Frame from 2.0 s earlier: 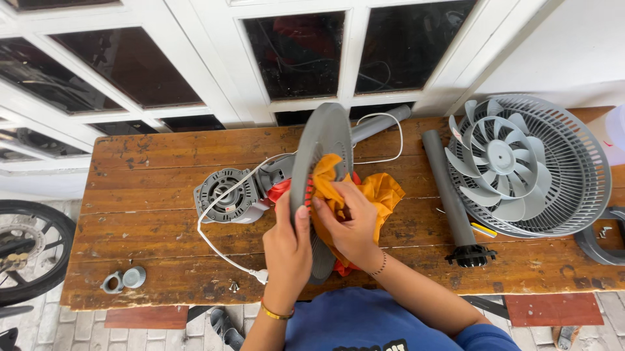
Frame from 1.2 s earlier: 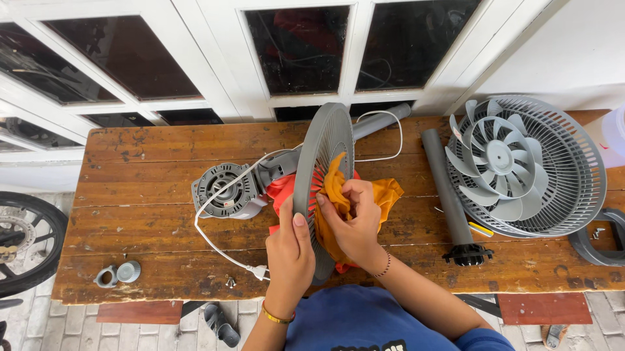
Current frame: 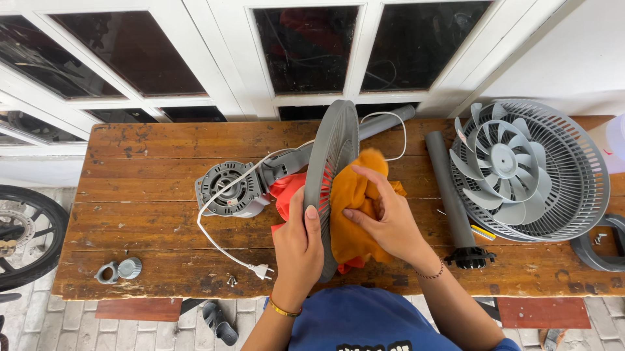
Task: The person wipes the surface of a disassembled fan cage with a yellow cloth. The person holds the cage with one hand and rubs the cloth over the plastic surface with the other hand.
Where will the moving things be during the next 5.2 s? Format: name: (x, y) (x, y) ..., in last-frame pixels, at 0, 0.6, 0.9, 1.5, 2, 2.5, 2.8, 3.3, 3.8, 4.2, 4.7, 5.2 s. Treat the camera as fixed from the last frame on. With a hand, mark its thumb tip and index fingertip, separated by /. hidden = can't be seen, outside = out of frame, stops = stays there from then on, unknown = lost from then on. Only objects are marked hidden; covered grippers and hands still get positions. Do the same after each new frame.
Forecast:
gray flat fan cage grille: (331, 180) (334, 177) (343, 183) (352, 169) (359, 166) (362, 167) (362, 166) (355, 171) (352, 167) (338, 173) (324, 178) (318, 173)
yellow cloth: (361, 207) (355, 220) (362, 227) (365, 220) (362, 211) (365, 200) (365, 199) (375, 191) (369, 186) (352, 193) (338, 201) (337, 191)
left hand: (311, 205)/(310, 184) (320, 213)/(309, 189) (335, 221)/(325, 195) (342, 222)/(326, 200) (332, 187)/(328, 160) (334, 201)/(332, 169) (333, 204)/(329, 173) (336, 208)/(327, 179) (333, 215)/(318, 183) (313, 216)/(303, 186) (291, 217)/(279, 191) (303, 177)/(298, 157)
right hand: (349, 214)/(357, 171) (336, 221)/(340, 210) (346, 212)/(352, 208) (354, 211)/(357, 200) (341, 211)/(342, 199) (346, 200)/(362, 191) (345, 203)/(358, 197) (353, 205)/(363, 187) (347, 204)/(349, 193) (338, 201)/(345, 189) (325, 201)/(345, 178) (322, 207)/(346, 177)

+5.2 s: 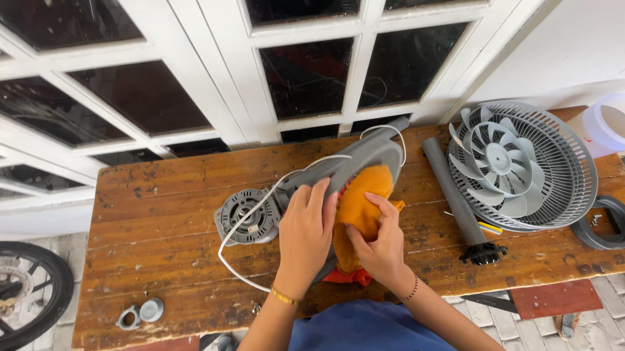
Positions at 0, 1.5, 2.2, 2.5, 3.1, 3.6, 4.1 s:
gray flat fan cage grille: (349, 193) (345, 208) (340, 215) (336, 204) (345, 211) stops
yellow cloth: (363, 207) (371, 211) (359, 226) (352, 228) (367, 221) (371, 220) (376, 211)
left hand: (335, 198)/(327, 180) (325, 228)/(319, 207) (296, 229)/(295, 214) (315, 198)/(297, 204) (324, 222)/(305, 226) (321, 234)/(304, 233) (306, 237)/(292, 238)
right hand: (350, 224)/(371, 193) (364, 208)/(371, 200) (344, 229)/(352, 222) (325, 255)/(326, 240) (356, 217)/(364, 206) (364, 211)/(374, 204) (367, 201)/(376, 196)

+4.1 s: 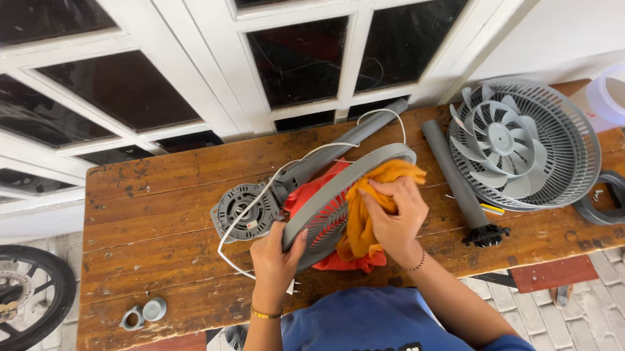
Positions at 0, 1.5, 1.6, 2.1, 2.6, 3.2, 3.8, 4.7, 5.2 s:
gray flat fan cage grille: (344, 205) (341, 207) (339, 208) (343, 212) (345, 213) (338, 216) (333, 216) (328, 210) (327, 209)
yellow cloth: (375, 203) (364, 230) (366, 230) (375, 225) (359, 220) (354, 231) (366, 219) (373, 214) (361, 217)
left hand: (305, 233)/(290, 235) (308, 209)/(290, 216) (308, 211)/(289, 217) (320, 219)/(300, 227) (314, 220)/(295, 225) (298, 224)/(281, 228) (289, 227)/(272, 232) (288, 223)/(273, 208) (309, 207)/(287, 199)
right hand: (365, 193)/(375, 187) (333, 253)/(327, 236) (339, 254)/(333, 240) (375, 217)/(386, 205) (351, 210)/(355, 203) (353, 215)/(354, 206) (371, 191)/(373, 186) (375, 189)/(378, 181) (357, 206)/(361, 199)

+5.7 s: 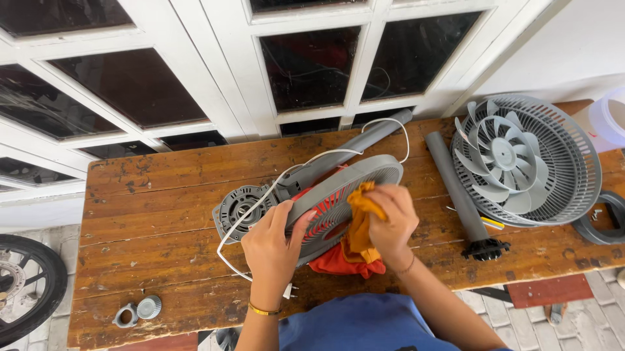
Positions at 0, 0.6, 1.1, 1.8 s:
yellow cloth: (362, 220) (373, 211) (373, 222) (362, 221)
left hand: (310, 211)/(290, 204) (312, 218)/(293, 212) (316, 224)/(294, 219) (306, 224)/(287, 221)
right hand: (370, 198)/(369, 191) (382, 191)/(383, 183) (380, 211)/(385, 202) (373, 206)/(372, 198)

